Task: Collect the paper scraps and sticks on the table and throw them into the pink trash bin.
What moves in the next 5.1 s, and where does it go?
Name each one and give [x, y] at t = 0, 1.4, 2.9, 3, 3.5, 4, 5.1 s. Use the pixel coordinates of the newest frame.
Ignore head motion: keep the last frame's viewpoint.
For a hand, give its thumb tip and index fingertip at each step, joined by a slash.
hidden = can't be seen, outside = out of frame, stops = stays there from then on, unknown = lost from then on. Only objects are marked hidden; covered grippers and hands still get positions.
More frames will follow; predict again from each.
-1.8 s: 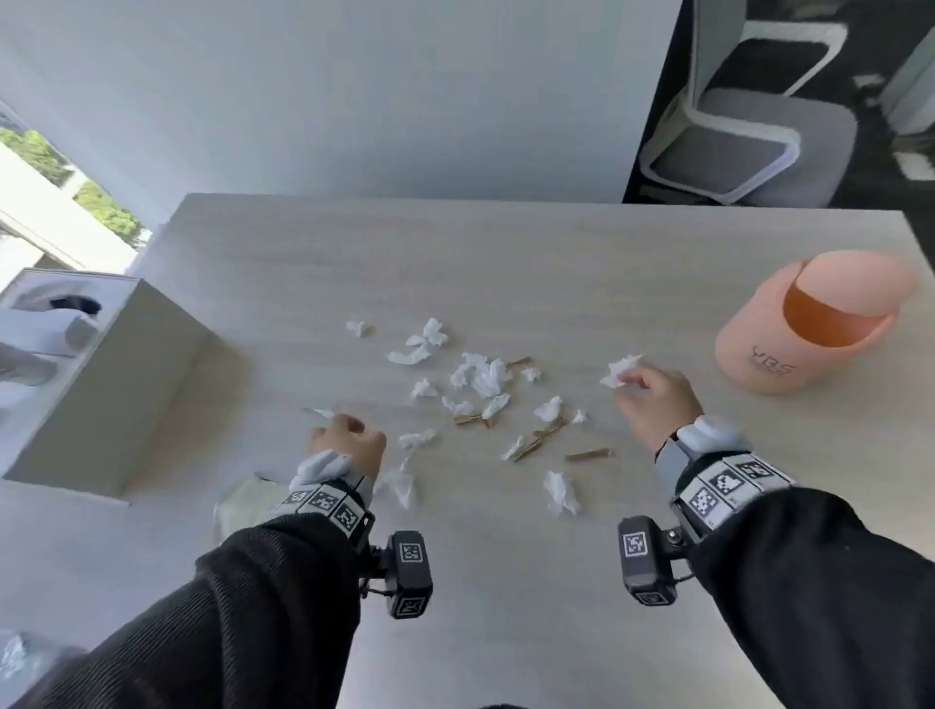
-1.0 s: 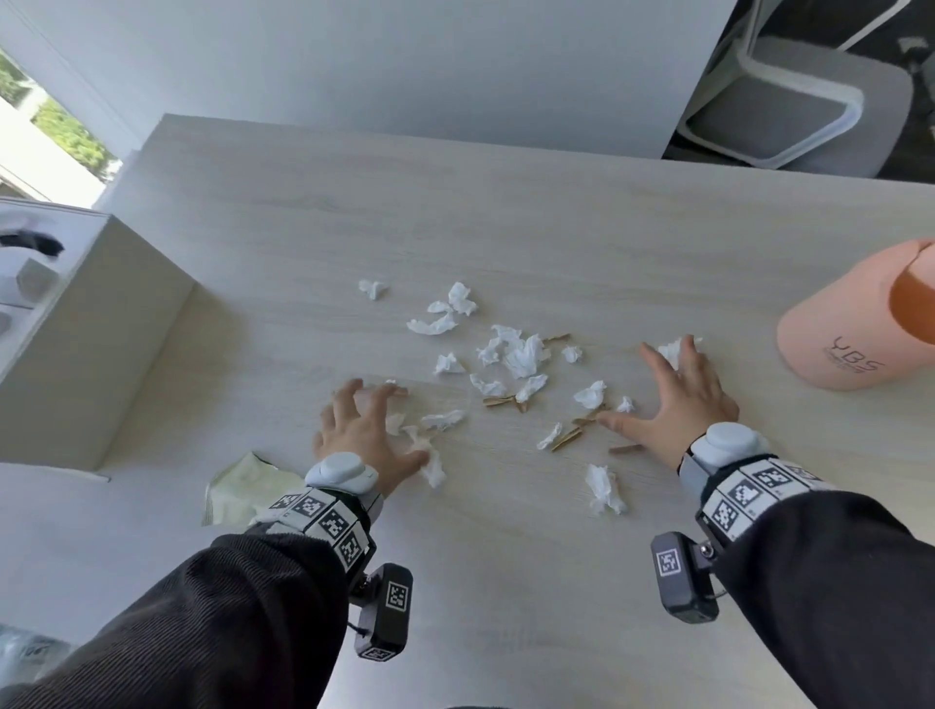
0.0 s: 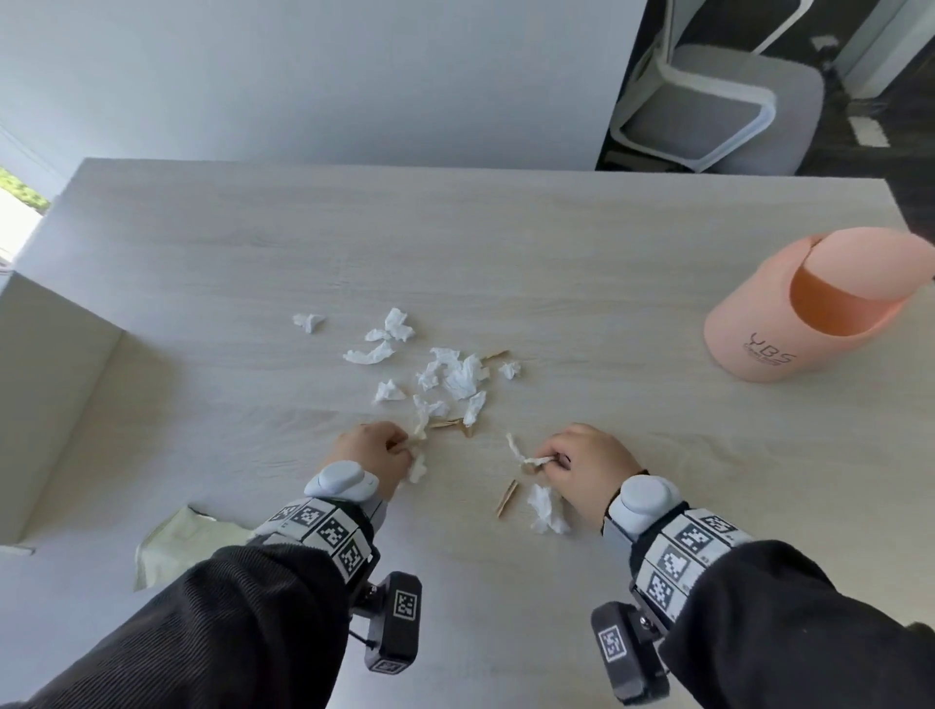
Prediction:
crumpled white paper scrap: [546, 509] [546, 509] [546, 509] [546, 509] [546, 509] [546, 509] [553, 481]
small bunch of paper scraps and sticks: [529, 455] [793, 345] [881, 317] [889, 318] hidden hidden hidden
left hand: [405, 446]/[412, 449] [745, 356]/[741, 364] [623, 387]/[634, 404] [620, 387]/[630, 404] [604, 391]/[611, 410] [557, 404]/[560, 413] [453, 477]/[458, 473]
right hand: [548, 463]/[534, 467] [799, 345]/[812, 356] outside/[932, 277] outside outside/[906, 295] [800, 356]/[796, 358] [551, 478]/[542, 476]

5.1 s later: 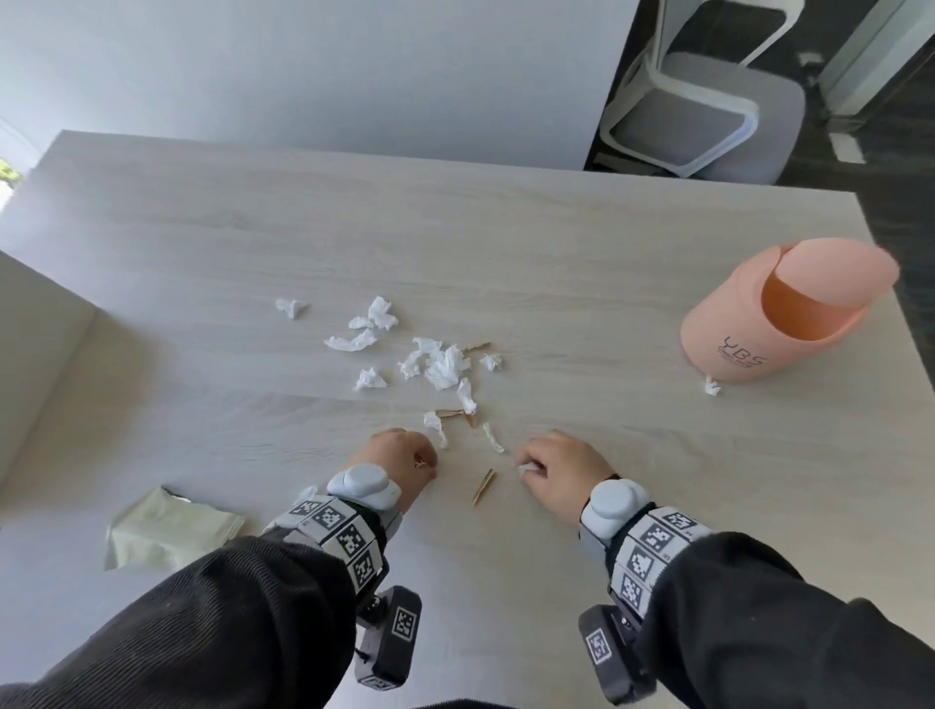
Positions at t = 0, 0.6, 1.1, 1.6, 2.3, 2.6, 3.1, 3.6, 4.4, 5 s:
crumpled white paper scrap: [527, 469] [700, 426] [596, 405] [523, 416] [500, 428] hidden hidden hidden hidden hidden
large bunch of paper scraps and sticks: [441, 364] [441, 364] [441, 364] [441, 364] [452, 369] [451, 388] [452, 430] [459, 431] [528, 447] [707, 363]
left hand: [431, 464]/[436, 459] [463, 441]/[462, 440] [461, 418]/[467, 412] [413, 356]/[367, 301] [429, 356]/[419, 311] [441, 374]/[430, 318] [375, 392]/[368, 360] [393, 441]/[377, 396] [506, 460]/[521, 446] [701, 375]/[710, 389]
right hand: [526, 466]/[518, 465] [708, 413]/[697, 408] [598, 424]/[595, 427] [530, 419]/[543, 375] [491, 359]/[496, 332] [463, 393]/[456, 360] [542, 436]/[534, 411] [457, 404]/[461, 342] [558, 452]/[544, 442] [711, 359]/[712, 378]

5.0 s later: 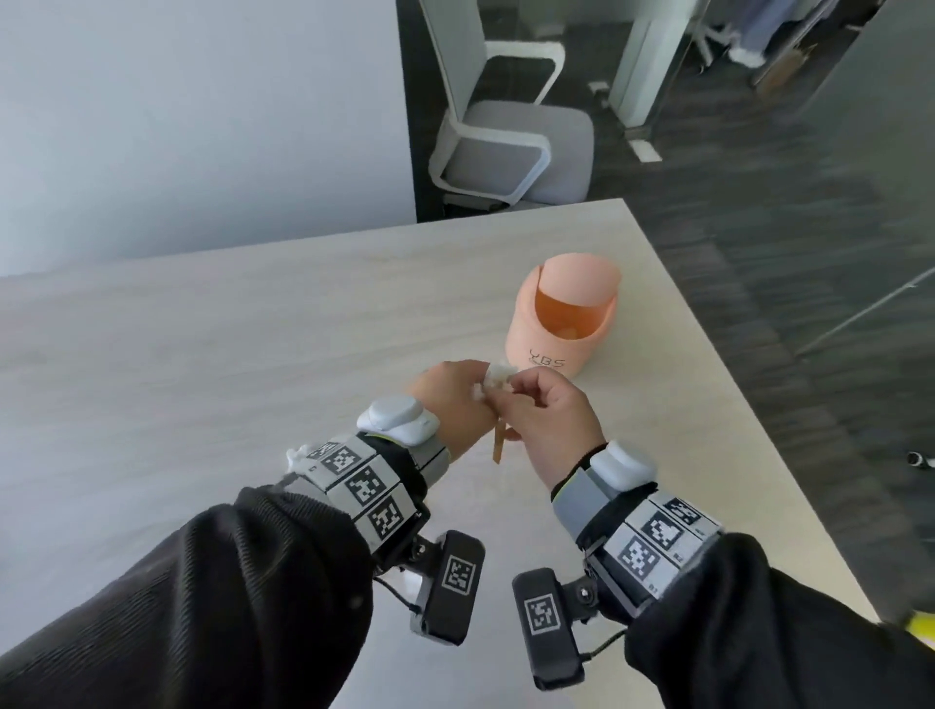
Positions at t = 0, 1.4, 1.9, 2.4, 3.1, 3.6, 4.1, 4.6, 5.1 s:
large bunch of paper scraps and sticks: [497, 384] [556, 319] [560, 323] hidden hidden hidden hidden hidden hidden
wad of paper scraps and sticks: [437, 583] [437, 583] [437, 583] [437, 583] [437, 583] [433, 579] [379, 590] [359, 580] [350, 493]
left hand: [490, 399]/[502, 407] [500, 379]/[513, 370] [409, 423]/[426, 422] [300, 449]/[312, 441] [363, 512]/[355, 468] [347, 498]/[340, 499] [115, 574]/[120, 589] [192, 615]/[197, 607] [342, 498]/[335, 497]
right hand: [486, 384]/[499, 398] [555, 329]/[574, 333] [574, 320]/[574, 338] [534, 388]/[535, 387] [416, 516]/[410, 512] [446, 590]/[414, 575] [387, 603]/[387, 605] [359, 582]/[352, 581] [337, 502]/[338, 497]

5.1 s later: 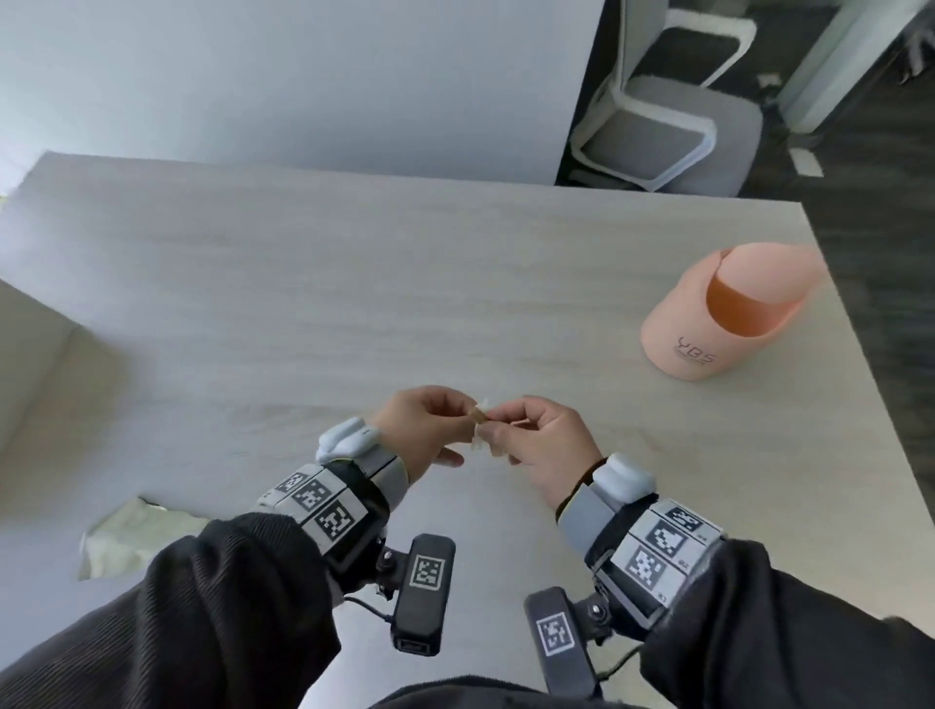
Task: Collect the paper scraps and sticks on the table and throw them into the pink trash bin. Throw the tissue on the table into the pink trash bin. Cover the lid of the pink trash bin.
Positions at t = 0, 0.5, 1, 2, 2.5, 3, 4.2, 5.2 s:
pale green tissue: [134, 535] [134, 535] [134, 535] [180, 537] [221, 523] [283, 428] [767, 305] hidden
pink trash bin lid: [770, 272] [770, 272] [770, 272] [770, 272] [770, 272] [770, 272] [770, 272] [744, 281]
wad of paper scraps and sticks: [482, 424] [628, 379] [729, 313] hidden hidden hidden hidden hidden
left hand: [481, 426]/[477, 422] [593, 405]/[587, 401] [552, 403]/[556, 411] [115, 520]/[113, 495] [163, 547]/[177, 511] [215, 424]/[198, 424] [658, 386]/[676, 392] [715, 362]/[717, 334]
right hand: [479, 427]/[484, 422] [633, 382]/[651, 381] [749, 307]/[743, 321] [296, 501]/[305, 503] [180, 574]/[204, 511] [281, 442]/[282, 437] [799, 320]/[808, 324] [784, 295]/[787, 258]

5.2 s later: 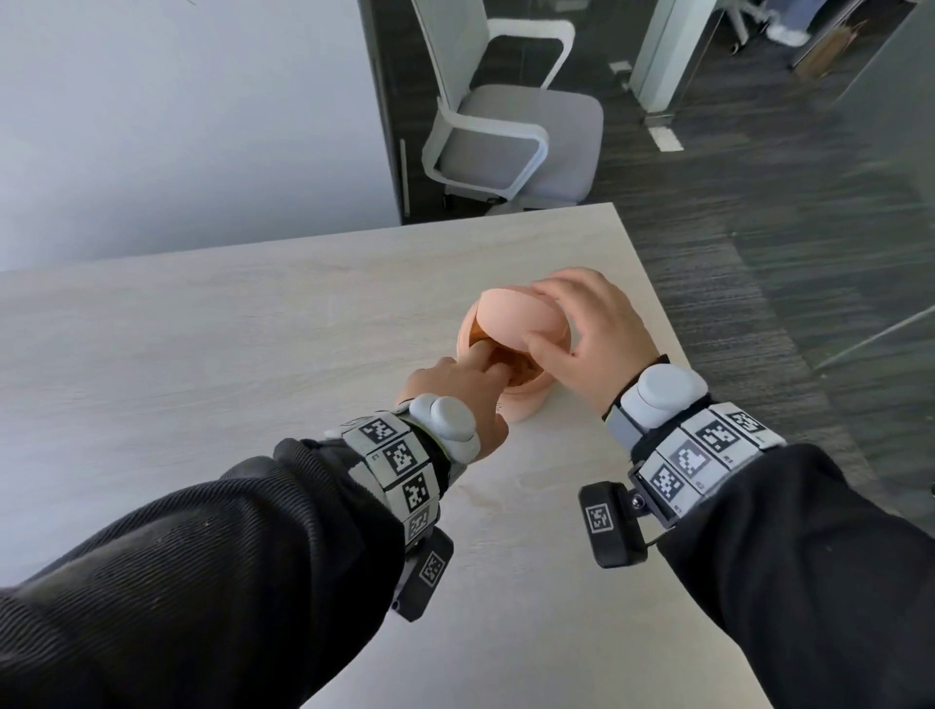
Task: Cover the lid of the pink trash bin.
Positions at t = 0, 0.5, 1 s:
pink trash bin lid: [519, 316] [516, 311] [510, 335]
left hand: [497, 413]/[505, 377] [487, 401]/[498, 368] [470, 402]/[485, 373]
right hand: [532, 338]/[533, 295] [546, 301]/[539, 275] [528, 309]/[536, 297]

